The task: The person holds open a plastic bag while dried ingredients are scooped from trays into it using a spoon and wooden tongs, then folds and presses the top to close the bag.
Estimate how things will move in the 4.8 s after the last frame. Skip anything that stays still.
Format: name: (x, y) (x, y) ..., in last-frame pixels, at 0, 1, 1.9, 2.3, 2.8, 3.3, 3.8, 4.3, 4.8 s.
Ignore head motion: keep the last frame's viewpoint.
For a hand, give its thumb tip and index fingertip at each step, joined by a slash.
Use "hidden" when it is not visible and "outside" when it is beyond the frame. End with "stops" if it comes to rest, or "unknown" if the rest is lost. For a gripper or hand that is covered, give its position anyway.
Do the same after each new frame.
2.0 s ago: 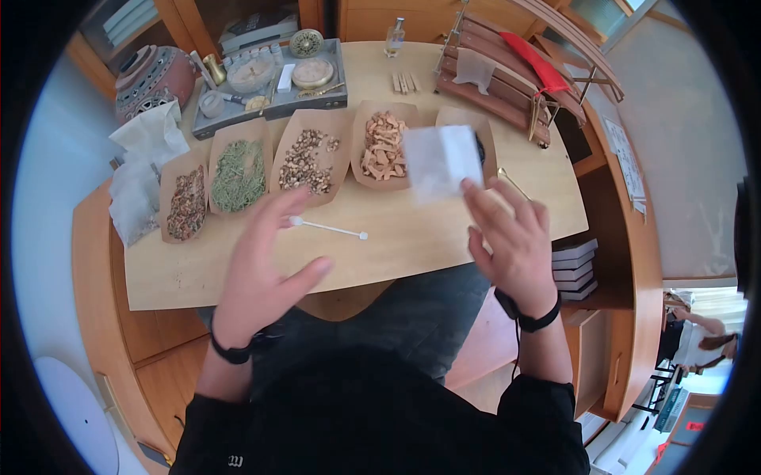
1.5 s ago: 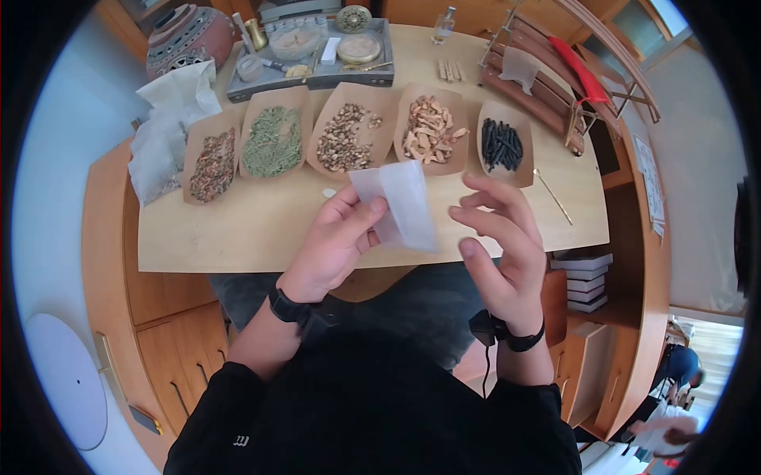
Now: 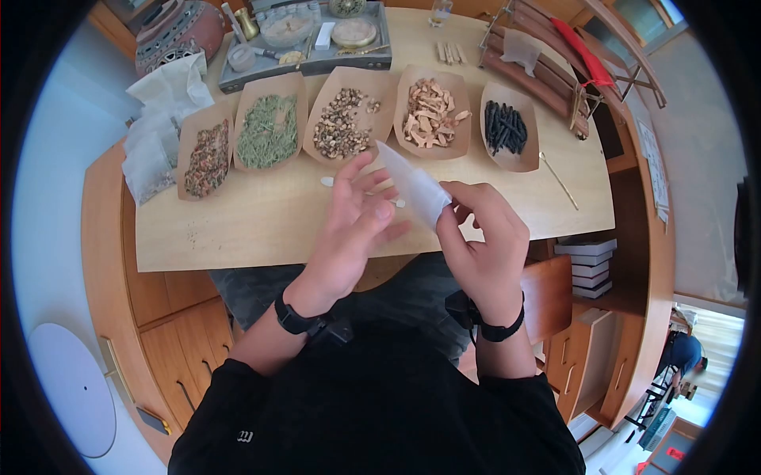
small white translucent bag: (414, 186) (384, 209) (391, 186) (406, 178) (376, 225) (347, 209) (355, 210) (345, 179) (377, 208)
wooden tongs: (574, 107) (574, 107) (574, 107) (574, 107) (574, 107) (574, 107) (574, 111) (577, 125) (459, 62)
left hand: (383, 195)/(374, 157) (391, 203)/(372, 152) (354, 168)/(386, 151) (381, 219)/(359, 150) (417, 243)/(343, 152) (344, 247)/(366, 141) (353, 236)/(379, 151) (372, 224)/(357, 121) (404, 255)/(381, 142)
right hand: (439, 210)/(443, 190) (412, 210)/(405, 168) (417, 197)/(421, 164) (442, 181)/(442, 159) (432, 219)/(434, 175) (590, 133)/(579, 103) (581, 113)/(569, 98) (569, 138)/(568, 119) (449, 72)/(446, 64)

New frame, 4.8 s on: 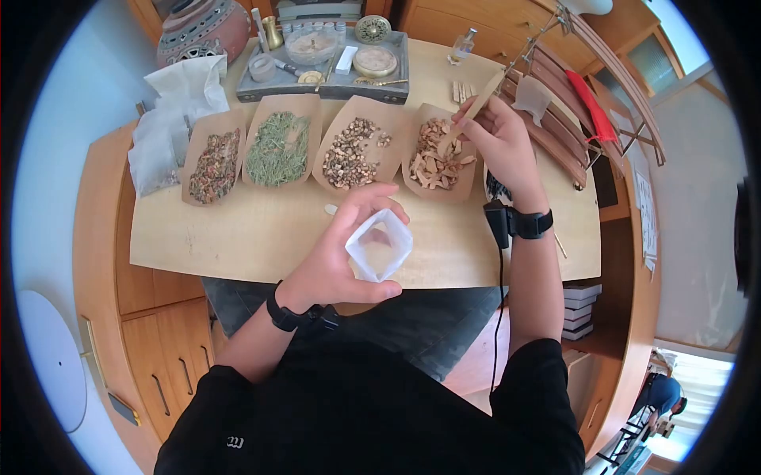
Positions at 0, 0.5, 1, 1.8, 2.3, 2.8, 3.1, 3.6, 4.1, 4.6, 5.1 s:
small white translucent bag: (379, 246) (389, 249) (406, 227) (418, 240) (426, 248) (429, 229) (435, 207) (424, 212) (419, 222) stops
wooden tongs: (473, 109) (441, 101) (486, 102) (473, 109) (466, 115) (506, 126) (490, 146) (506, 110) (471, 136) (470, 118) (461, 117)
left hand: (399, 293)/(390, 183) (406, 293)/(404, 196) (429, 266)/(415, 182) unknown
right hand: (462, 118)/(460, 109) (436, 116)/(442, 109) (476, 102)/(474, 97) (459, 118)/(463, 115) (452, 122)/(452, 116) (516, 111)/(499, 93) (496, 137)/(476, 117) (496, 110)/(494, 99) (464, 149)/(454, 131) (458, 130)/(455, 121) (449, 129)/(449, 117)

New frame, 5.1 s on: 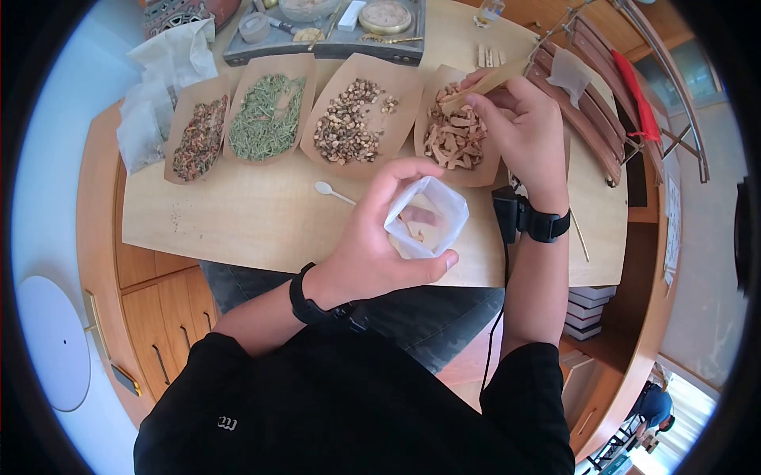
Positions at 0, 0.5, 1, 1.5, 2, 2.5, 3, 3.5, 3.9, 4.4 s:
small white translucent bag: (426, 217) (418, 208) (426, 216) (427, 218) (430, 218) (445, 248) (445, 248) (445, 249) (439, 236) (442, 247)
wooden tongs: (485, 84) (518, 124) (488, 100) (490, 86) (501, 152) (478, 89) (476, 87) (473, 92) (516, 85) (503, 102)
left hand: (450, 261)/(437, 171) (446, 247)/(421, 157) (448, 259)/(434, 171) (451, 261)/(436, 171) (455, 264)/(445, 173) (454, 292)/(466, 216) (455, 293)/(470, 220) (454, 293)/(469, 220) (453, 282)/(459, 206) (451, 289)/(462, 216)
right hand: (470, 98)/(470, 84) (522, 133)/(512, 91) (477, 118)/(468, 99) (477, 104)/(471, 93) (511, 170)/(494, 131) (464, 99)/(466, 85) (456, 93)/(463, 89) (460, 93)/(461, 87) (527, 78)/(518, 63) (489, 110)/(486, 88)

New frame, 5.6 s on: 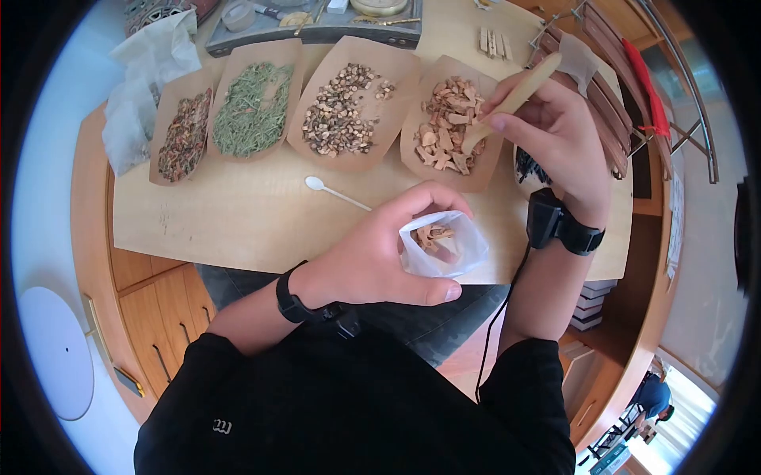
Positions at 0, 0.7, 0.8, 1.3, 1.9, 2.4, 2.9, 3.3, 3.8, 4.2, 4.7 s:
small white translucent bag: (444, 243) (439, 236) (438, 233) (443, 245) (441, 241) (441, 241) (438, 236) (435, 232) (434, 269) (431, 264) (431, 255)
wooden tongs: (514, 101) (551, 125) (541, 141) (493, 94) (488, 87) (475, 78) (556, 77) (571, 134) (527, 72) (506, 69) (494, 64)
paper tray of tan dried slices: (451, 123) (451, 123) (451, 123) (451, 123) (450, 126) (452, 130) (464, 132) stops
left hand: (455, 295)/(465, 214) (457, 286)/(461, 207) (457, 285)/(461, 205) (453, 299)/(465, 218) (453, 297)/(465, 216) (455, 295)/(465, 216) (455, 288)/(461, 209) (456, 287)/(460, 203) (436, 323)/(468, 241) (434, 321)/(464, 239) (438, 306)/(463, 235)
right hand: (497, 120)/(492, 98) (549, 123)/(540, 90) (553, 148)/(541, 105) (480, 114)/(467, 85) (479, 99)/(468, 77) (465, 88)/(459, 77) (552, 74)/(538, 55) (574, 152)/(554, 105) (507, 81)/(509, 65) (486, 84)/(487, 72) (476, 78)/(483, 66)

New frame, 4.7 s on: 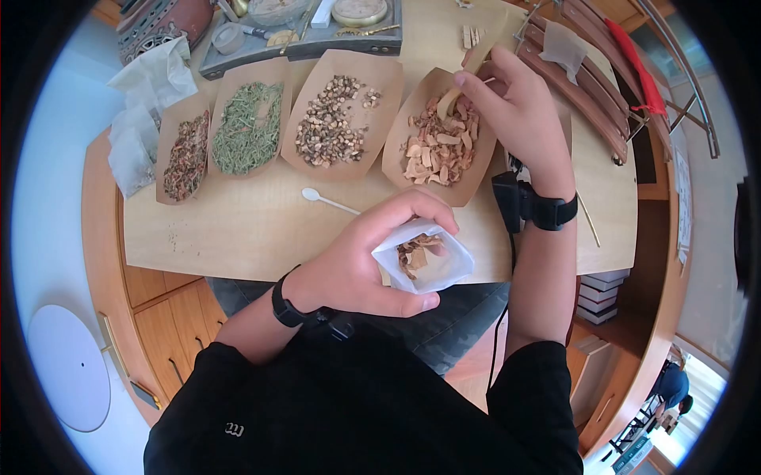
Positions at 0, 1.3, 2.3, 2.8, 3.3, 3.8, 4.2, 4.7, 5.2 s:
small white translucent bag: (422, 256) (422, 252) (419, 249) (417, 247) (419, 291) (352, 226) (344, 212) (321, 225) (356, 240)
wooden tongs: (474, 61) (513, 71) (478, 83) (507, 146) (533, 63) (508, 63) (491, 63) (495, 63) (526, 164)
left hand: (432, 306)/(453, 234) (431, 302)/(443, 219) unknown
right hand: (457, 77)/(465, 64) (493, 88)/(487, 68) (462, 103)/(459, 93) (490, 208)/(469, 146) (525, 63)/(516, 51) (489, 71)/(490, 64) (468, 79)/(481, 77) (476, 76)/(482, 70) (548, 189)/(533, 112)

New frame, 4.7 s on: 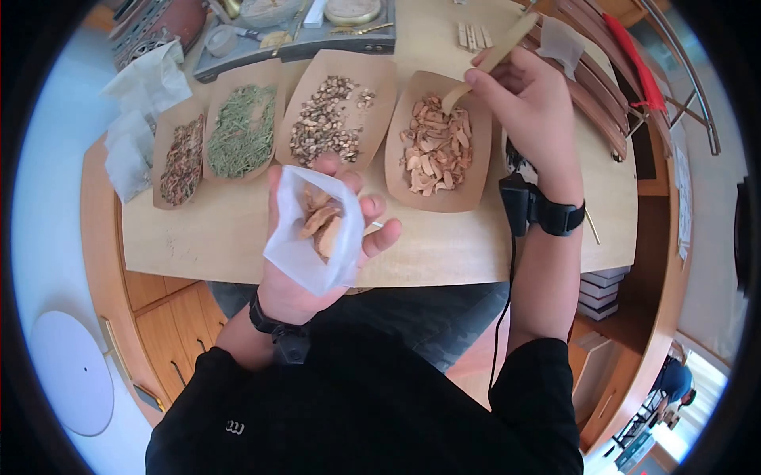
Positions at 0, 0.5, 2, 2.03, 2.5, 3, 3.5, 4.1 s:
small white translucent bag: (315, 229) (351, 243) (310, 284) (312, 282) (331, 284) (320, 236) (304, 252) (316, 256)
wooden tongs: (490, 61) (520, 167) (343, 360) (341, 363) (356, 345) (550, 233) (523, 137) (436, 281)
left hand: (255, 171)/(324, 161) (291, 164)/(348, 164) (259, 219)/(308, 239) (259, 219)/(308, 240) (289, 230)/(333, 244) (260, 207)/(310, 204) (270, 202)/(312, 219) (265, 202)/(315, 214)
right hand: (471, 74)/(477, 67) (542, 195)/(528, 113) (331, 335)/(317, 324) (328, 336)/(313, 325) (338, 323)/(341, 312) (521, 223)/(538, 198) (503, 131)/(510, 129) (440, 300)/(479, 265)

